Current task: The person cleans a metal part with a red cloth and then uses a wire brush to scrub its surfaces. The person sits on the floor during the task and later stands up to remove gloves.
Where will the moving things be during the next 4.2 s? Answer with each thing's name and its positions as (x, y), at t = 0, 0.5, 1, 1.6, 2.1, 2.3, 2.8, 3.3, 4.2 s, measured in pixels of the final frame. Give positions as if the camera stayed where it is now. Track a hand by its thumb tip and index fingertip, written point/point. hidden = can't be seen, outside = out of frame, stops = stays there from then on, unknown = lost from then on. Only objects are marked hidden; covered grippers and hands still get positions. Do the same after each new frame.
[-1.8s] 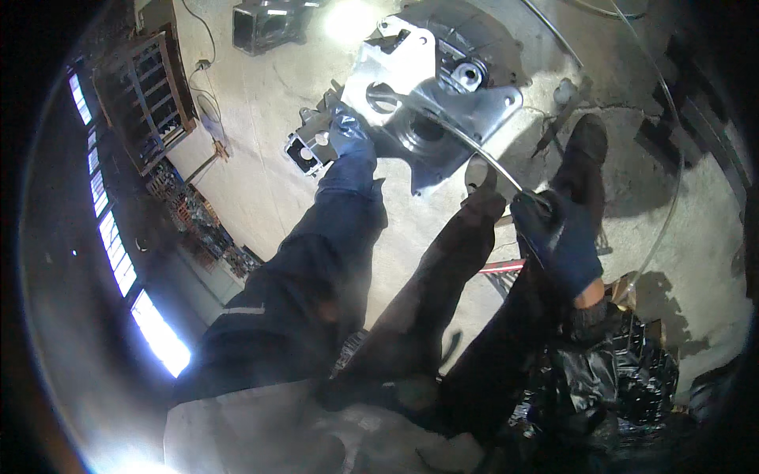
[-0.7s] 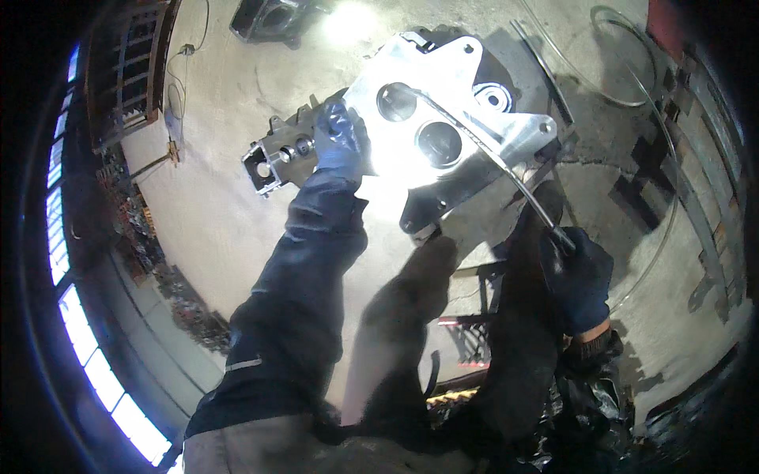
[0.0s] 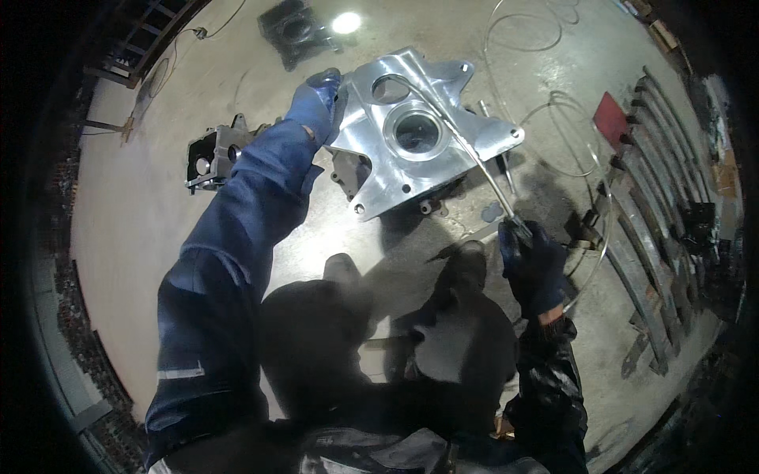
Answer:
machined metal gearbox housing: (415, 130) (367, 145) (334, 150) stops
air blow gun with long metal nozzle: (489, 178) (437, 192) (387, 175) (366, 176) (381, 185) (373, 174) (380, 188) (379, 182) (370, 194)
left hand: (332, 72)/(338, 77) (305, 103)/(313, 101) (285, 106)/(296, 106) (291, 105)/(302, 104) (291, 107)/(302, 108) stops
right hand: (503, 234)/(508, 223) (440, 253)/(456, 257) (389, 233)/(401, 227) (372, 231)/(372, 212) (367, 249)/(377, 235) (356, 249)/(363, 237) (373, 253)/(381, 239) (373, 242)/(379, 230) (364, 227)/(373, 220)

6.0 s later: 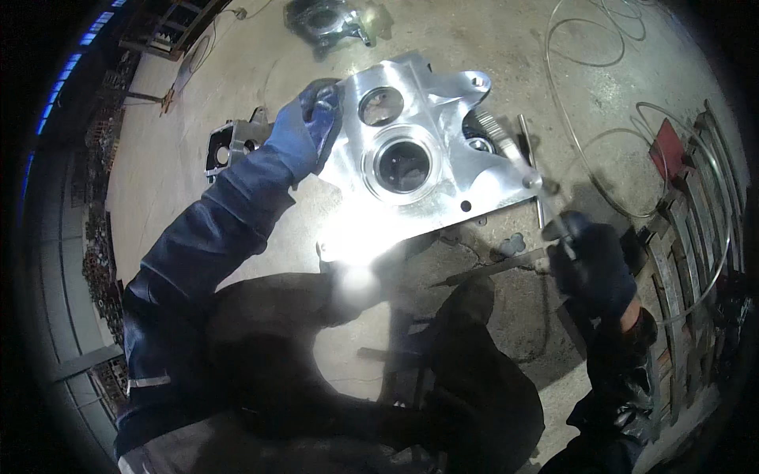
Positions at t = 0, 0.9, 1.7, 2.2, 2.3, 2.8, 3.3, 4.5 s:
machined metal gearbox housing: (413, 154) (441, 154) (445, 150) (451, 151) (448, 151) (368, 158) (304, 175) (375, 186)
air blow gun with long metal nozzle: (540, 196) (540, 199) (548, 201) (551, 206) (549, 200) (438, 220) (305, 241) (540, 278)
left hand: (334, 97)/(339, 93) (378, 85)/(384, 85) (383, 82)/(387, 82) (393, 86)/(395, 85) (390, 84)/(391, 82) (297, 108)/(309, 100) (266, 124)/(276, 118) (354, 88)/(332, 97)
right hand: (545, 254)/(546, 243) (571, 255)/(569, 247) (572, 261)/(570, 250) (579, 258)/(578, 250) (576, 254)/(576, 247) (451, 314)/(455, 306) (292, 317)/(302, 307) (503, 349)/(503, 342)

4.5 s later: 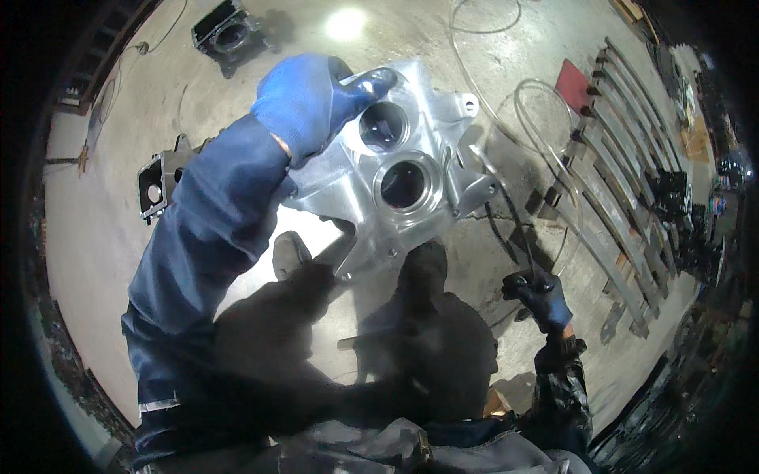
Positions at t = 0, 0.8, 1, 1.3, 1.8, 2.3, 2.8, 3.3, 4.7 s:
machined metal gearbox housing: (394, 166) (452, 79) (464, 82) (469, 78) (466, 70) (443, 26) (440, 52) (432, 65) (394, 3)
air blow gun with long metal nozzle: (515, 216) (479, 126) (485, 126) (494, 116) (482, 110) (485, 97) (478, 126) hidden (460, 105)
small gray rag: (424, 145) (424, 145) (424, 145) (424, 145) (424, 145) (424, 145) (424, 145) hidden (389, 46)
left hand: (374, 82)/(332, 93) (446, 60)/(444, 54) (455, 61)/(453, 58) (466, 54)/(455, 54) (461, 50)/(452, 48) (446, 35)/(440, 25) (438, 58)/(429, 47) (423, 42)/(414, 33) outside
right hand: (507, 280)/(503, 275) (507, 148)/(507, 147) (508, 142)/(509, 142) (510, 130)/(513, 129) (501, 127)/(500, 125) (507, 111)/(504, 109) (488, 119)/(487, 119) (452, 129)/(448, 126) outside

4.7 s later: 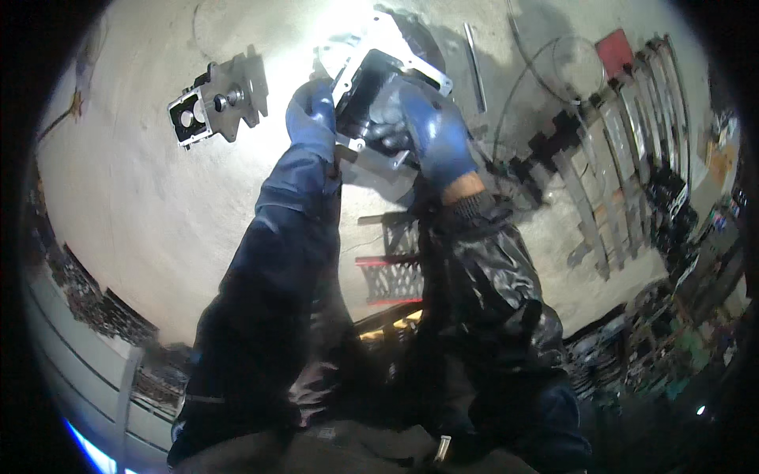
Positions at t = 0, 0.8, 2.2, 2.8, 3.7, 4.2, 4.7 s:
machined metal gearbox housing: (379, 95) (395, 86) (392, 90) stops
small gray rag: (385, 113) (374, 77) (377, 75) (372, 69) (356, 93) (349, 95) (349, 102)
left hand: (319, 84)/(322, 84) (338, 93)/(330, 88) (335, 78)/(328, 78) (330, 72)/(320, 77) (332, 82)/(326, 78) (320, 87)/(318, 80) (328, 76)/(322, 79)
right hand: (403, 87)/(390, 87) (400, 63)/(402, 63) (388, 67)/(401, 67) (382, 53)/(391, 45) (379, 71)/(380, 71) (373, 70)/(374, 72) (366, 69)/(375, 72)

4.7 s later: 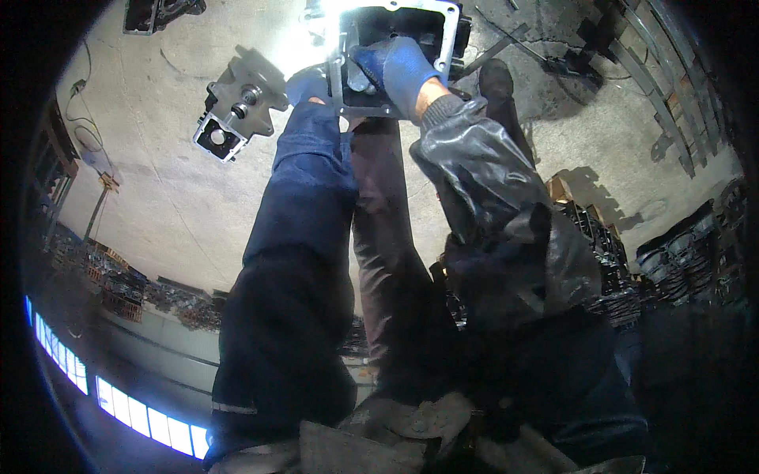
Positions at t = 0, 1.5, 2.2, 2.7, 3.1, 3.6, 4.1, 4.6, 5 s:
machined metal gearbox housing: (391, 53) (387, 48) (383, 58) (379, 63) (375, 58) (379, 54) (383, 56) (382, 49) (378, 54)
small gray rag: (359, 76) (364, 27) (347, 48) (342, 55) (343, 43) (356, 33) (362, 45) (349, 59) (339, 72)
left hand: (318, 73)/(316, 76) (317, 73)/(314, 79) (314, 80)/(314, 84) (313, 88)/(315, 89) (310, 87)/(309, 88) (314, 84)/(310, 83) (318, 78)/(315, 81) (322, 79)/(315, 78) (309, 84)/(312, 85)
right hand: (345, 63)/(360, 54) (353, 37)/(366, 31) (339, 52)/(348, 41) (328, 62)/(344, 53) (336, 50)/(359, 37) (335, 59)/(334, 40) (351, 55)/(354, 47) (353, 56)/(361, 51) (329, 74)/(346, 64)

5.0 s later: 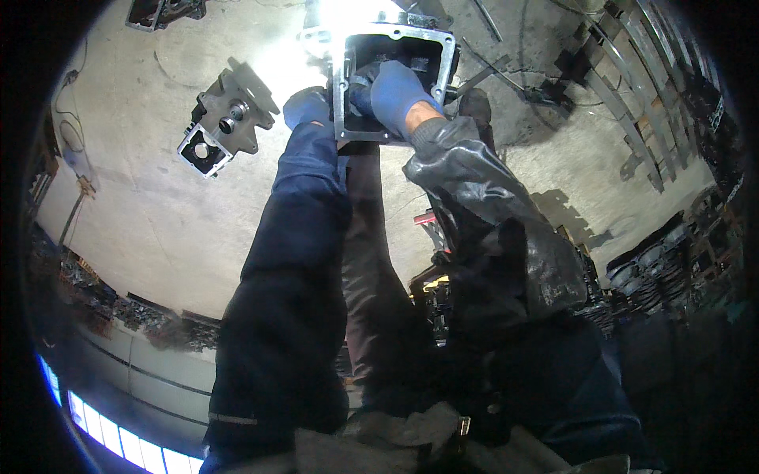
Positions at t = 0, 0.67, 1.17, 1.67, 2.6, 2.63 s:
machined metal gearbox housing: (389, 78) (393, 75) (393, 80) (407, 100) (391, 98) (386, 97)
small gray rag: (361, 92) (374, 62) (369, 95) (392, 88) (456, 154) (453, 155)
left hand: (321, 100)/(322, 102) (323, 92)/(319, 97) (325, 99)/(323, 103) (343, 115)/(343, 116) (326, 100)/(313, 99) (325, 99)/(311, 97)
right hand: (353, 93)/(366, 85) (375, 61)/(371, 58) (381, 90)/(379, 83) (400, 100)/(395, 89) (465, 140)/(460, 130) (461, 143)/(458, 129)

